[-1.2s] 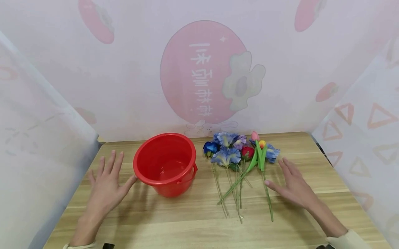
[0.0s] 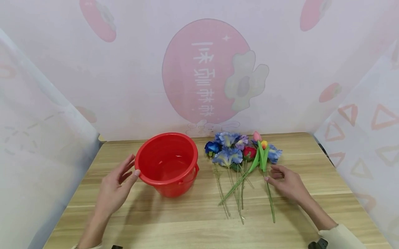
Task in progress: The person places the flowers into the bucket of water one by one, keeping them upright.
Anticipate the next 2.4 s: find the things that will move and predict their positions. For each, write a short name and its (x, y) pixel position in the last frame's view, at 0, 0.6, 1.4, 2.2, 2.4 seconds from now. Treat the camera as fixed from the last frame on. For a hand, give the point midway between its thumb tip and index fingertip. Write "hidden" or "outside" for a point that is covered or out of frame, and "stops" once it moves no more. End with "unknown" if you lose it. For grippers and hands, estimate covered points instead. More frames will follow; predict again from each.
pink tulip: (264, 169) (264, 169) (258, 155) (243, 149) (237, 144)
right hand: (259, 171) (257, 173) (252, 160) (236, 155) (231, 152)

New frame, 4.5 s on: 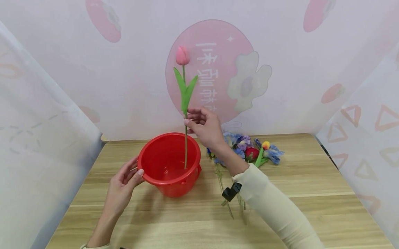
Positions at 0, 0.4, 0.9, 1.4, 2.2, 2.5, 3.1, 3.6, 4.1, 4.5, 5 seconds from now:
pink tulip: (185, 109) (175, 121) (164, 131) (159, 135) (161, 147) stops
right hand: (179, 117) (169, 127) (160, 137) (155, 142) (161, 142) (177, 136) (225, 138) (248, 148) (254, 161) (249, 166) (248, 164)

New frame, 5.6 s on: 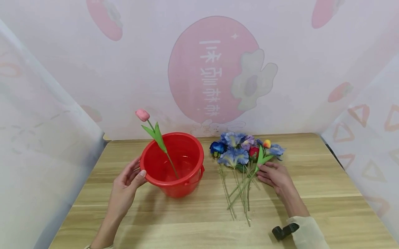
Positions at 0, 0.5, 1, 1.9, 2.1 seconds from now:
yellow-orange tulip: (259, 165) (261, 154) (260, 141) (245, 108) (239, 102)
right hand: (252, 163) (255, 152) (252, 138) (237, 105) (230, 98)

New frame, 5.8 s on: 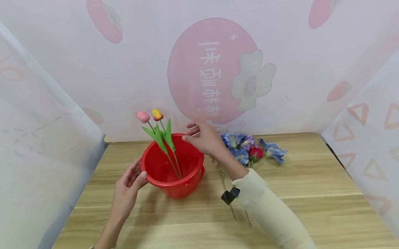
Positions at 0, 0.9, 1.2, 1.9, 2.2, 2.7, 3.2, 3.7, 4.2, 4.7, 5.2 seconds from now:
blue iris flower: (269, 155) (269, 155) (269, 155) (269, 155) (269, 155) (269, 155) (280, 145) (297, 127) (287, 118) (270, 103) (244, 88)
right hand: (178, 132) (248, 133) (256, 140) (256, 157) (253, 163) (252, 162) (260, 154) (277, 138) (268, 130) (252, 119) (229, 106)

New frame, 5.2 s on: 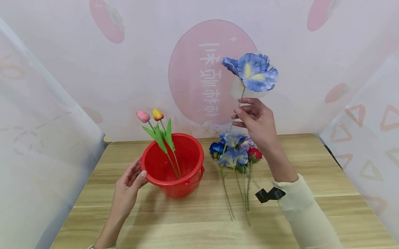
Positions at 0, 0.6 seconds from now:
blue iris flower: (244, 89) (220, 80)
right hand: (229, 106) (205, 100)

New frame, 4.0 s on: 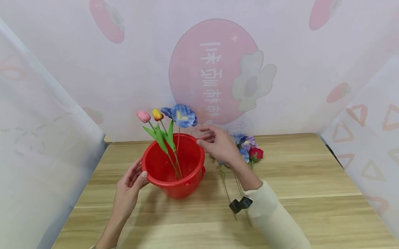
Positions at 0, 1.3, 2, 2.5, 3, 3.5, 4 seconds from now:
blue iris flower: (237, 164) (237, 164) (237, 164) (237, 164) (235, 170) (237, 159) (236, 149)
right hand: (191, 136) (234, 156) (241, 163) (233, 167) (227, 173) (230, 165) (228, 154)

